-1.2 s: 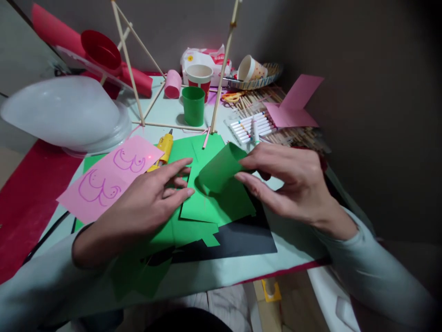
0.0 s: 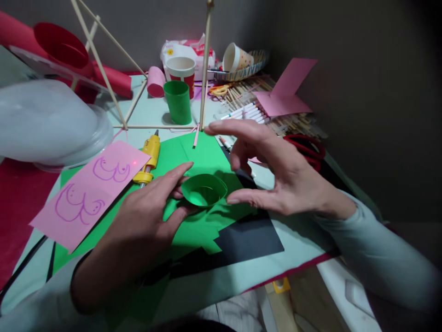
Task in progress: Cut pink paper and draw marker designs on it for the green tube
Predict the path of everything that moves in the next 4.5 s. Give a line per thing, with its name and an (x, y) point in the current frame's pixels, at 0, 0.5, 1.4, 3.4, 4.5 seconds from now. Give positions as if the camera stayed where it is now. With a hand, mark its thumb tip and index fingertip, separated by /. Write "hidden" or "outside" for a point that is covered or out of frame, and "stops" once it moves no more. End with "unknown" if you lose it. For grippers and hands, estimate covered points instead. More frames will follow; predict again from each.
green paper tube: (204, 192) (206, 190) (252, 138) (208, 153) (179, 162)
left hand: (187, 199)/(191, 165) (193, 199)/(191, 180) (193, 182)/(191, 158) (60, 161)/(55, 156) outside
right hand: (226, 205)/(204, 131) (204, 234)/(175, 165) (242, 137)/(254, 88) (200, 173)/(209, 116) (98, 212)/(100, 216)

